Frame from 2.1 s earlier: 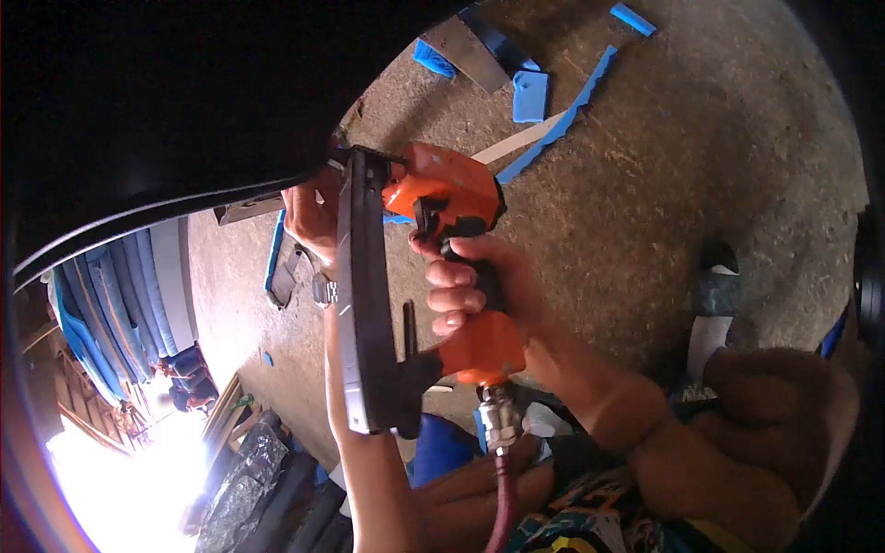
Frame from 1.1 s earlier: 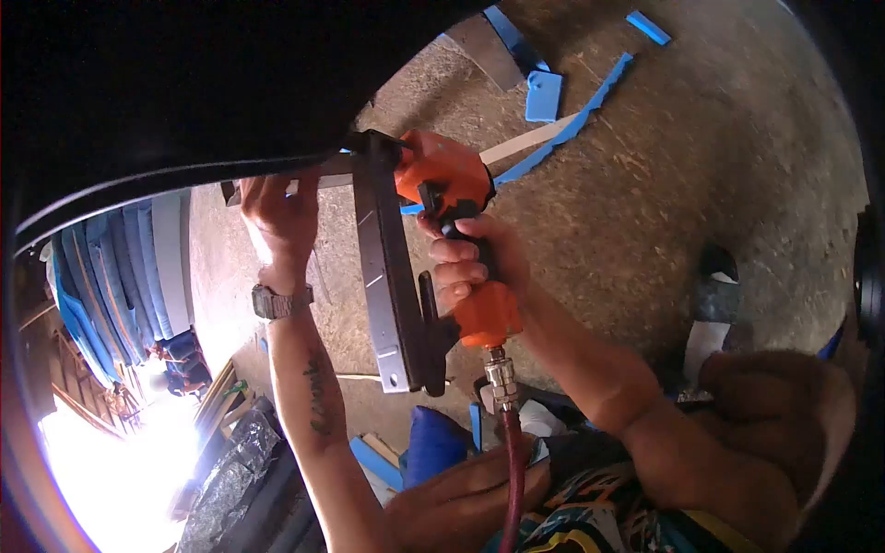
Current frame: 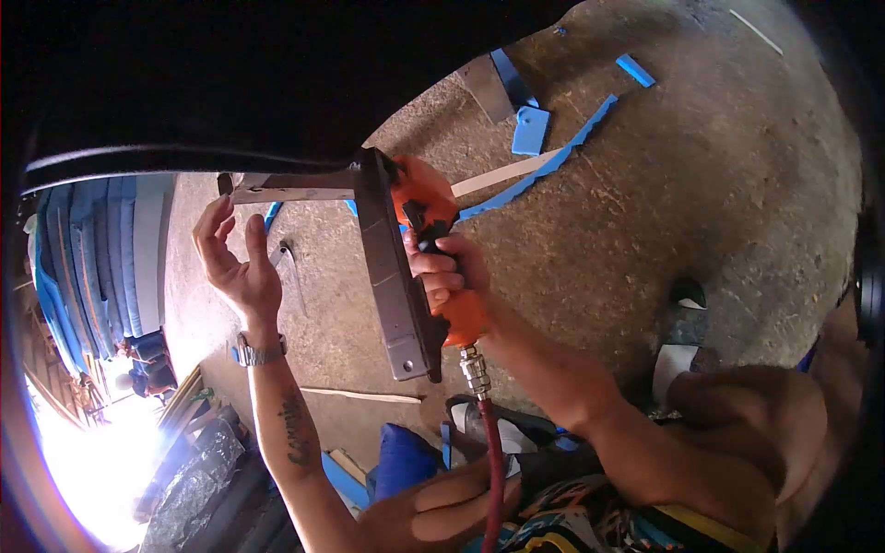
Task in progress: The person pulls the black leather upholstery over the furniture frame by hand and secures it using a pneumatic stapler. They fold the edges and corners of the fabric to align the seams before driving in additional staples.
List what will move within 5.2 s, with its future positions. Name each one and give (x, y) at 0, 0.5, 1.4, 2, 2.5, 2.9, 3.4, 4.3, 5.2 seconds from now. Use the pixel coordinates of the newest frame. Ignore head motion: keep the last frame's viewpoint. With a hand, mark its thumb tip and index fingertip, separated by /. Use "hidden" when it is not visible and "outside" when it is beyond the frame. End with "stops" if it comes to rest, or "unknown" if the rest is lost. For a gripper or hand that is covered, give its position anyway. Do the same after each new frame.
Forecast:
orange pneumatic stapler with red air hose: (420, 242) (525, 201) hidden hidden hidden hidden hidden hidden hidden
left hand: (251, 218)/(220, 199) outside/(203, 505) unknown
right hand: (445, 241)/(409, 234) (549, 207)/(520, 187) unknown

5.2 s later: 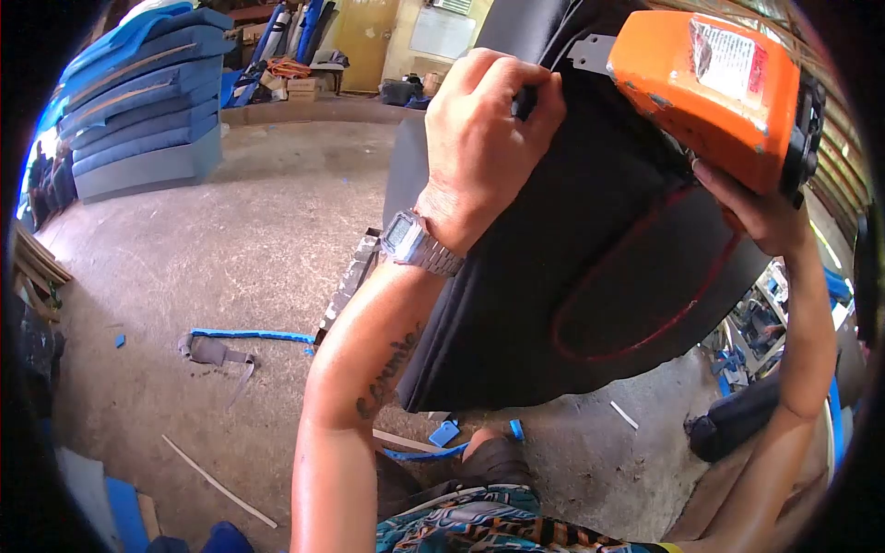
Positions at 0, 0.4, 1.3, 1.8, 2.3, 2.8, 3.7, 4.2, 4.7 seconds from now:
orange pneumatic stapler with red air hose: (705, 100) (717, 114) (690, 245) (648, 231) (638, 223) (614, 375) (579, 353) (559, 355) (555, 352)
left hand: (549, 82)/(537, 80) (551, 83)/(540, 78) (512, 181)/(502, 169) (500, 175)/(495, 168) (507, 182)/(497, 166) (473, 225)/(463, 219) (461, 276)/(446, 256) (462, 276)/(447, 253) (467, 281)/(456, 260)
right hand: (725, 196)/(687, 167) (728, 207)/(693, 176) (694, 288)/(695, 243) (667, 283)/(667, 241) (656, 291)/(653, 257) (628, 370)/(635, 324) (598, 356)/(603, 306) (587, 356)/(585, 305) (585, 349)/(586, 308)

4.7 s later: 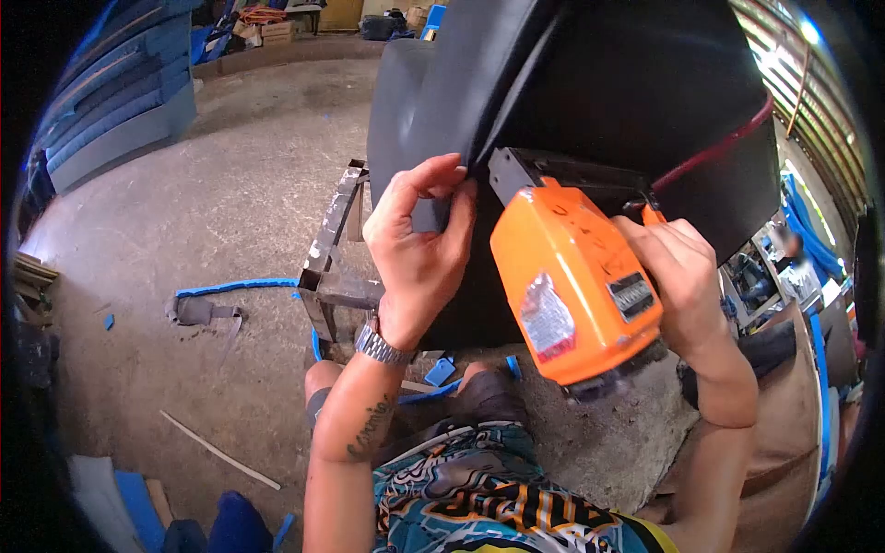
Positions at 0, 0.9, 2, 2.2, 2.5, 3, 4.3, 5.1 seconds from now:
orange pneumatic stapler with red air hose: (578, 274) (561, 384) (593, 353) (564, 361) (543, 356) (507, 363) (484, 378) (458, 368)
left hand: (466, 188)/(452, 161) (434, 293)/(413, 281) (417, 300)/(407, 287) (421, 303)/(406, 288) (415, 299)/(403, 290) (418, 298)/(409, 287) (417, 311)/(409, 298) (411, 313)/(406, 304)
right hand: (612, 272)/(616, 220) (554, 377)/(547, 373) (611, 355)/(617, 330) (578, 360)/(587, 326) (558, 357)/(563, 320) (533, 367)/(526, 325) (520, 376)/(502, 347) (502, 367)/(478, 341)

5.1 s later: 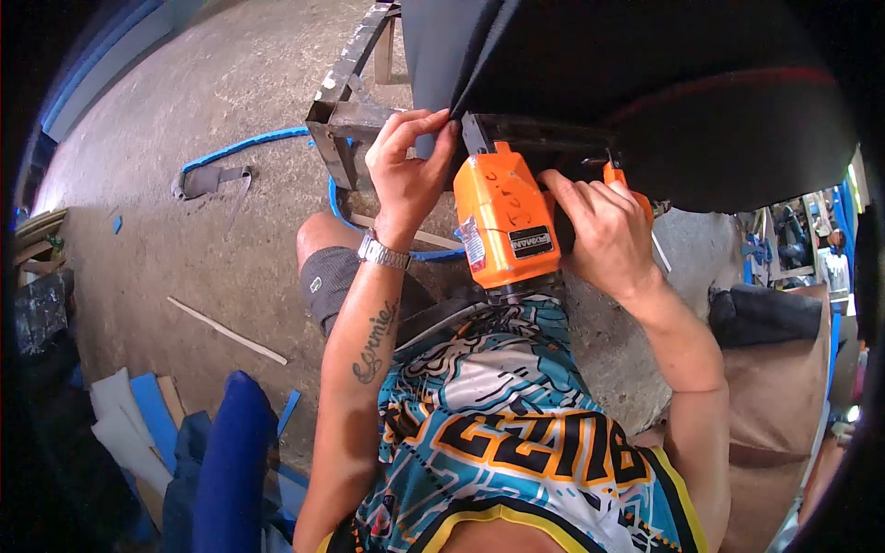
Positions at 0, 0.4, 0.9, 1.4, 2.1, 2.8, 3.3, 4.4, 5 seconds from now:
orange pneumatic stapler with red air hose: (512, 210) (510, 244) (489, 241) (483, 237) (486, 239) (483, 255) (513, 264) (469, 252) (472, 253)
left hand: (449, 128)/(442, 113) (446, 163)/(433, 147) (436, 169)/(430, 162) (438, 171)/(433, 162) (439, 170)/(434, 163) (437, 187)/(430, 183) (444, 185)/(437, 182) (432, 190)/(427, 184) (429, 184)/(427, 177)
right hand: (573, 219)/(546, 172) (565, 245)/(540, 209) (541, 241)/(518, 211) (543, 243)/(514, 207) (540, 236)/(514, 206) (526, 253)/(507, 229) (545, 276)/(535, 243) (523, 253)/(494, 225) (520, 252)/(495, 227)

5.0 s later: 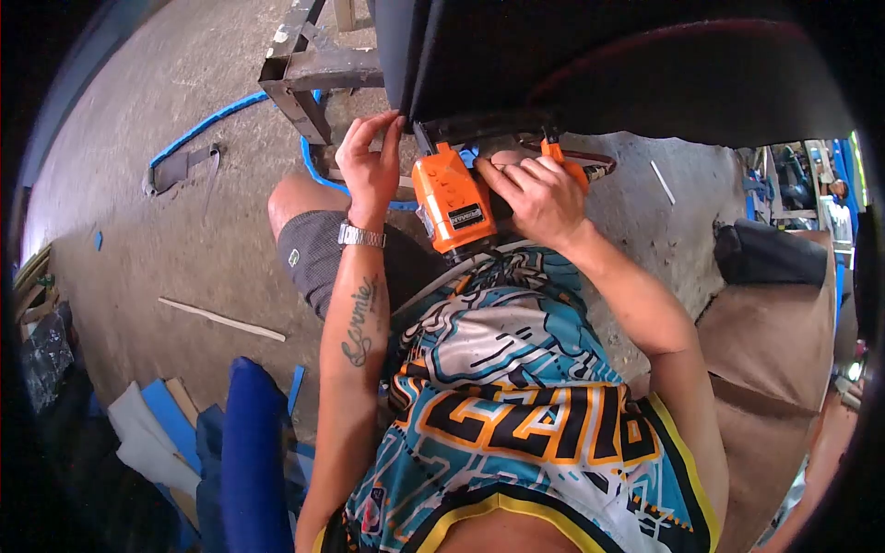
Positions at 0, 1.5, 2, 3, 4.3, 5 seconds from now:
orange pneumatic stapler with red air hose: (458, 195) (556, 206) (491, 219) (527, 202) (582, 257) (625, 265)
left hand: (398, 121)/(394, 113) (507, 172)/(540, 195) (449, 205)/(490, 201) (513, 242)/(482, 230) (563, 212)/(566, 187) (629, 245)/(628, 226)
right hand: (515, 189)/(482, 161) (590, 229)/(581, 188) (504, 239)/(504, 209) (521, 213)/(525, 216) (566, 290)/(548, 253) (611, 302)/(594, 257)

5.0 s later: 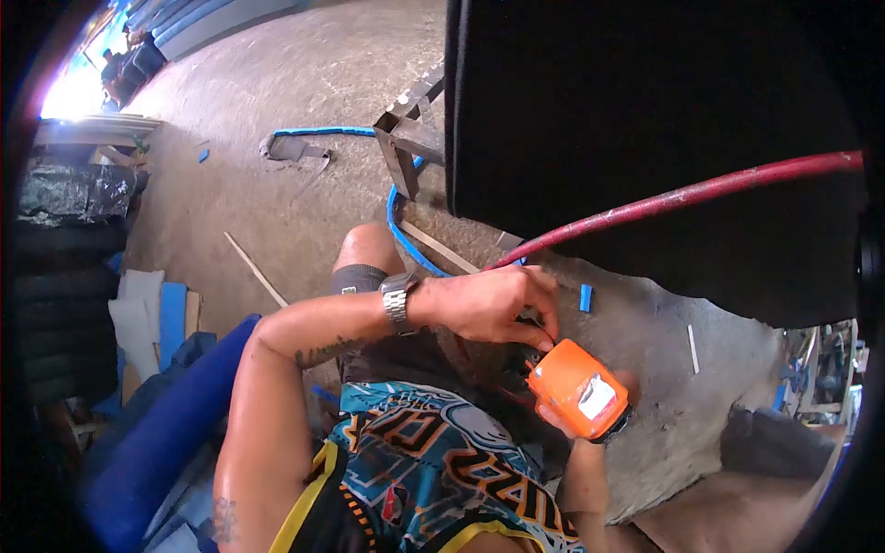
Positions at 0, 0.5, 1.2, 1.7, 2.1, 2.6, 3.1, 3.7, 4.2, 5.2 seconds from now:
orange pneumatic stapler with red air hose: (575, 390) (584, 385) (593, 385) (561, 365) (574, 359) (579, 360) (571, 363) (554, 364) (584, 377) (507, 297)
left hand: (543, 352)/(552, 339) (562, 341)/(572, 329) (568, 350)/(577, 339) (512, 340)/(519, 326) (530, 341)/(536, 329) (533, 340)/(541, 328) (525, 330)/(529, 322) (516, 332)/(522, 324) (553, 351)/(557, 346) (460, 217)/(444, 203)
right hand: (548, 414)/(552, 373) (543, 407)/(551, 369) (554, 413)/(554, 374) (523, 396)/(523, 395) (536, 390)/(532, 389) (542, 393)/(541, 390) (533, 393)/(532, 396) (518, 400)/(525, 396) (546, 410)/(546, 404) (549, 304)/(528, 275)

